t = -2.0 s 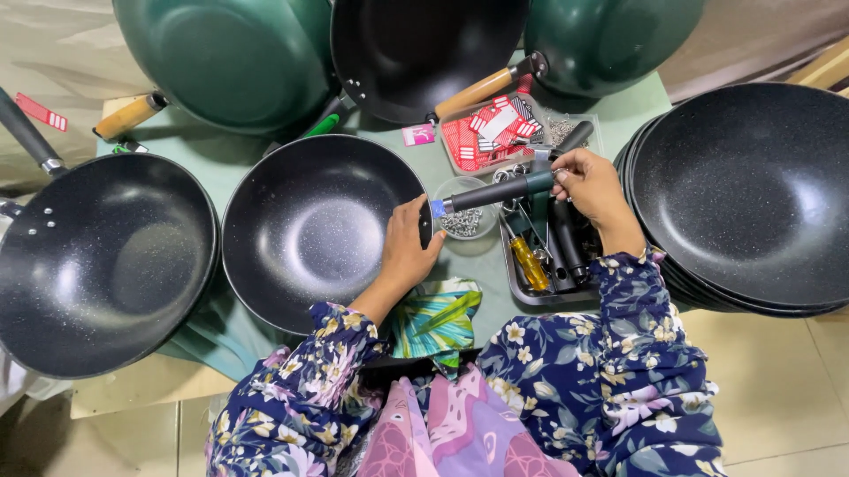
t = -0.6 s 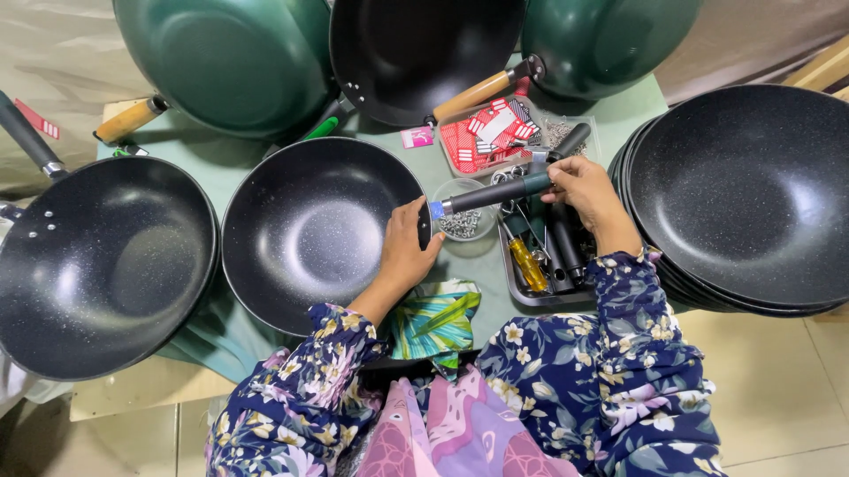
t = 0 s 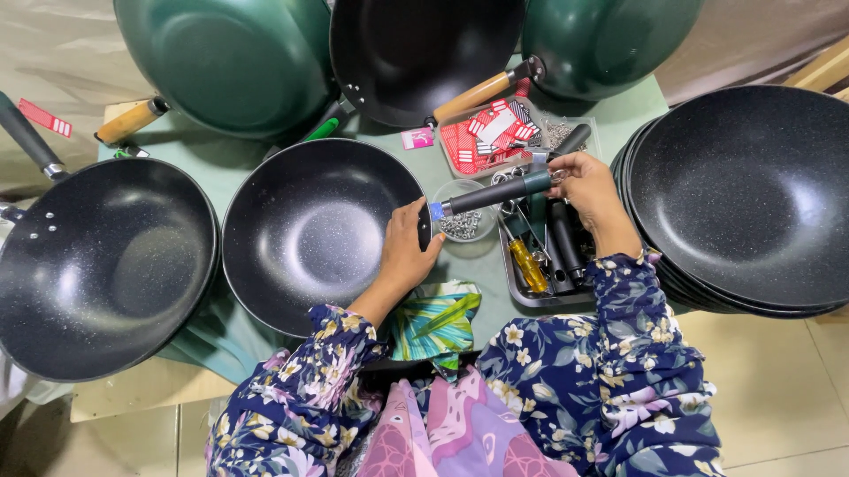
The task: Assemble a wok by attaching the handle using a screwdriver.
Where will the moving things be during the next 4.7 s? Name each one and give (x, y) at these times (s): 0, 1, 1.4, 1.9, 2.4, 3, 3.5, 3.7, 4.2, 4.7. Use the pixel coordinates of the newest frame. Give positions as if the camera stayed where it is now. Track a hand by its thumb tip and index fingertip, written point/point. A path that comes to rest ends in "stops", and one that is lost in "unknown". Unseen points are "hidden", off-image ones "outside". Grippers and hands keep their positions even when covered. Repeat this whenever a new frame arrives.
right hand: (559, 189)/(552, 165) (557, 177)/(552, 169) (558, 177)/(552, 170) (549, 171)/(548, 156) (554, 192)/(543, 159) (559, 187)/(546, 162) (560, 176)/(552, 168) (558, 177)/(553, 166) (558, 177)/(554, 167) (554, 168)/(554, 164)

